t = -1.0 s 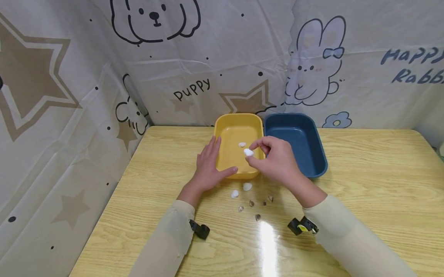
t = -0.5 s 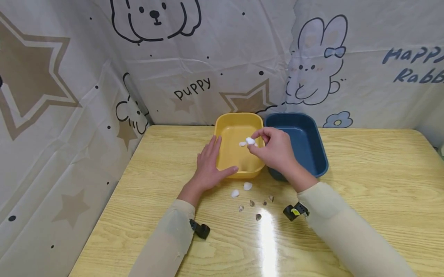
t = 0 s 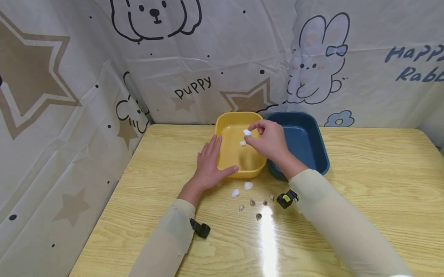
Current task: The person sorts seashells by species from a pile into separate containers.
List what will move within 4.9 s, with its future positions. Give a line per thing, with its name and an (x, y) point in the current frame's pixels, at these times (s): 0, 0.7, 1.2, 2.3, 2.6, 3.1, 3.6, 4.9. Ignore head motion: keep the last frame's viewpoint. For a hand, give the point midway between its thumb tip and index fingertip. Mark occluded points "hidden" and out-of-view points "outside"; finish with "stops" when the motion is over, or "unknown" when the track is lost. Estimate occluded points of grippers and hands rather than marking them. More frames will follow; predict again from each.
white clam shell: (247, 132) (247, 134) (247, 133) (252, 140) stops
right hand: (247, 134) (246, 135) (247, 135) (245, 150) (246, 166) (247, 185) (250, 188) (246, 191)

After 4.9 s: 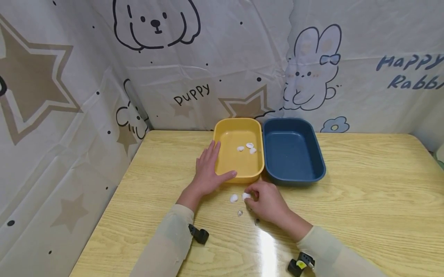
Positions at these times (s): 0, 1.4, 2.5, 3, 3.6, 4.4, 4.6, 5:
white clam shell: (246, 196) (244, 196) (242, 200) (243, 199) (243, 201) (246, 197) (246, 194) (245, 178)
right hand: (244, 195) (243, 194) (242, 200) (243, 198) (243, 200) (246, 198) (246, 194) (246, 178)

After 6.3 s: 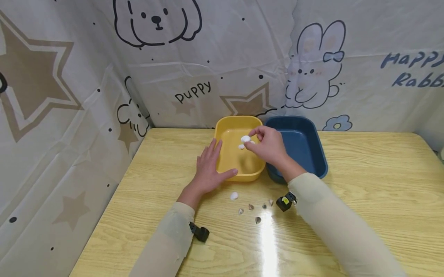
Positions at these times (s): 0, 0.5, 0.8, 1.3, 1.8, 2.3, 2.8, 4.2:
right hand: (247, 140) (245, 139) (245, 140) (245, 140) (246, 136) (247, 143) (245, 171) (234, 195)

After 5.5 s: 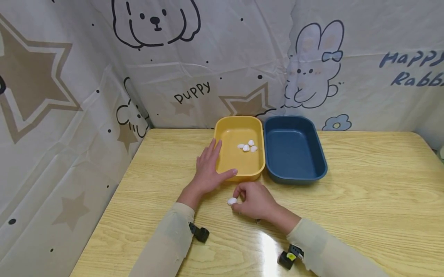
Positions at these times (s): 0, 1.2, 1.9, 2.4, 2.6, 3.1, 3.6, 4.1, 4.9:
white clam shell: (232, 202) (237, 184) (232, 159) (233, 145) (235, 141) (236, 134) (237, 135) (238, 147) (238, 147)
right hand: (232, 201) (238, 185) (233, 160) (235, 147) (236, 143) (238, 136) (238, 136) (237, 138) (241, 137)

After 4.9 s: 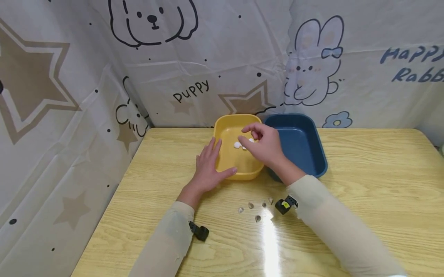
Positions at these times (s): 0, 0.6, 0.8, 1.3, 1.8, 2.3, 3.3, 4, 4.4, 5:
small brownish spiral shell: (271, 200) (271, 200) (271, 200) (271, 200) (271, 200) (271, 201) (270, 206) (273, 204) (275, 203) (282, 182)
right hand: (240, 136) (253, 160) (257, 169) (267, 191) (272, 198) (269, 200) (269, 205) (273, 205) (275, 203) (282, 182)

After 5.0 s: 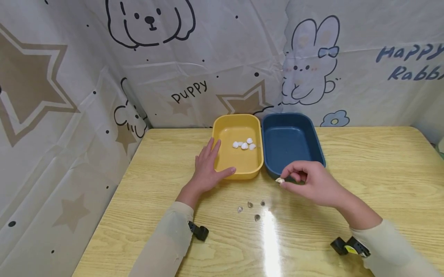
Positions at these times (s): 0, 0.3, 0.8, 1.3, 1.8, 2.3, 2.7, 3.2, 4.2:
small brownish spiral shell: (280, 181) (286, 160) (280, 141) (277, 134) (277, 134) (277, 141) stops
right hand: (281, 181) (285, 162) (279, 142) (276, 135) (276, 134) (276, 135) (277, 137) (272, 148) (264, 189)

